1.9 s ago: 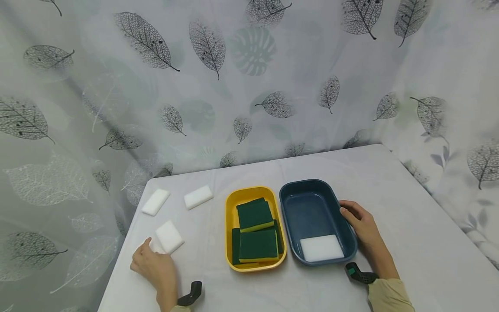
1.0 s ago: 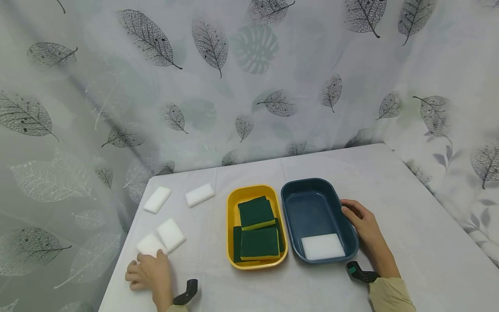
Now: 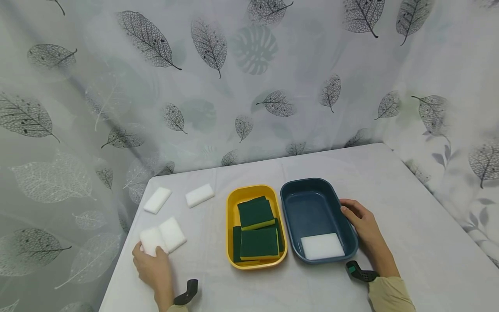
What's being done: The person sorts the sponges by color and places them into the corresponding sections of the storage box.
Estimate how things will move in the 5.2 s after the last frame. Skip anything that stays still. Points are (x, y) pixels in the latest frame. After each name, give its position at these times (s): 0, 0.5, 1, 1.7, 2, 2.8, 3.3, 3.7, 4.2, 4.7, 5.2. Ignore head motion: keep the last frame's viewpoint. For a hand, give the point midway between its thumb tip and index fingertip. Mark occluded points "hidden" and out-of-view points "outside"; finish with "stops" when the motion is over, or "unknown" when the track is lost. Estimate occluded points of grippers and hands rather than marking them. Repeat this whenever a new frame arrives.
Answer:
white rectangular sponge: (153, 242) (151, 238) (163, 228) (203, 209) (221, 204) (271, 201) (302, 208) (313, 211) (318, 218) (320, 223) (321, 226)
left hand: (147, 248) (144, 241) (160, 229) (200, 209) (217, 203) (267, 199) (298, 203) (310, 206) (316, 212) (318, 217) (317, 223)

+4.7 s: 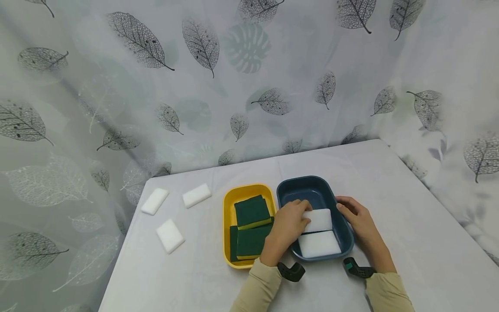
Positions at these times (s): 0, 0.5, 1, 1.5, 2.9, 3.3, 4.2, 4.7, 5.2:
left hand: (314, 215) (313, 221) (317, 228) (317, 227) (254, 191) (237, 185) (224, 181) (211, 184) (202, 192)

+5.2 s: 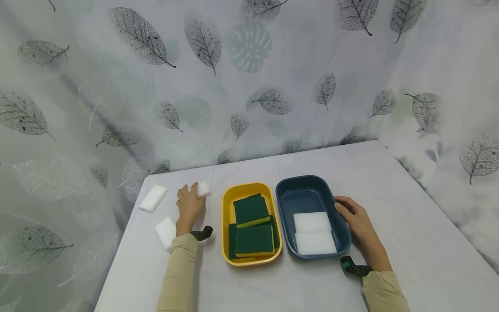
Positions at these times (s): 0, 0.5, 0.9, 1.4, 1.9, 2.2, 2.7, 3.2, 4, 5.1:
white rectangular sponge: (200, 191) (199, 190) (205, 188) (209, 183) (219, 178) (228, 177) (244, 178) (268, 181) (301, 193) (310, 205)
left hand: (202, 190) (198, 191) (206, 188) (211, 184) (219, 179) (228, 179) (245, 179) (268, 183) (299, 194) (310, 205)

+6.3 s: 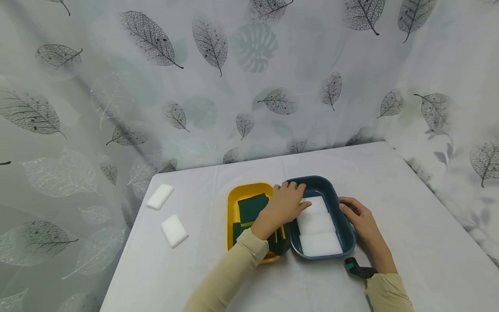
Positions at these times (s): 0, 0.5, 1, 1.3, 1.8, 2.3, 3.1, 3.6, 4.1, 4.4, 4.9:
white rectangular sponge: (175, 231) (175, 231) (175, 231) (175, 231) (175, 231) (175, 231) (173, 227) (170, 227) (165, 227) (164, 225) (172, 225)
left hand: (309, 195) (298, 188) (273, 184) (249, 182) (216, 193) (194, 207) (178, 223) (174, 228) (166, 229) (163, 227) (164, 225)

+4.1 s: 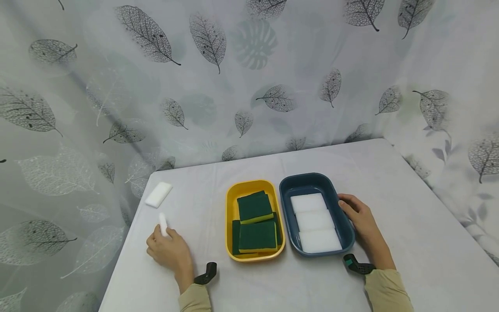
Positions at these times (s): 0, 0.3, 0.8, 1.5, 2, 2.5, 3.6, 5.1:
white rectangular sponge: (164, 225) (163, 224) (171, 223) (179, 213) (191, 205) (206, 195) (256, 194) (309, 202)
left hand: (164, 227) (161, 226) (163, 223) (174, 215) (185, 208) (201, 199) (251, 190) (300, 194)

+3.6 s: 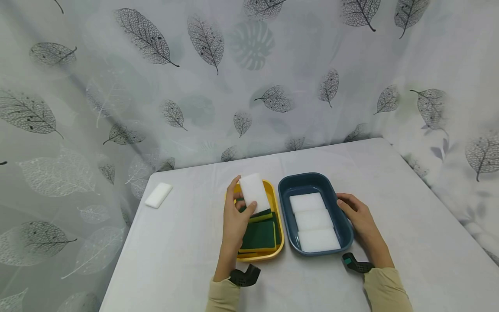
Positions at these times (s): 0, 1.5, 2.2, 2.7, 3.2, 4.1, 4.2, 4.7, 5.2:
white rectangular sponge: (254, 193) (306, 202) (315, 201) stops
left hand: (250, 190) (298, 193) (308, 193) (307, 194) (307, 197) (298, 188) (295, 187) (269, 177) (237, 175)

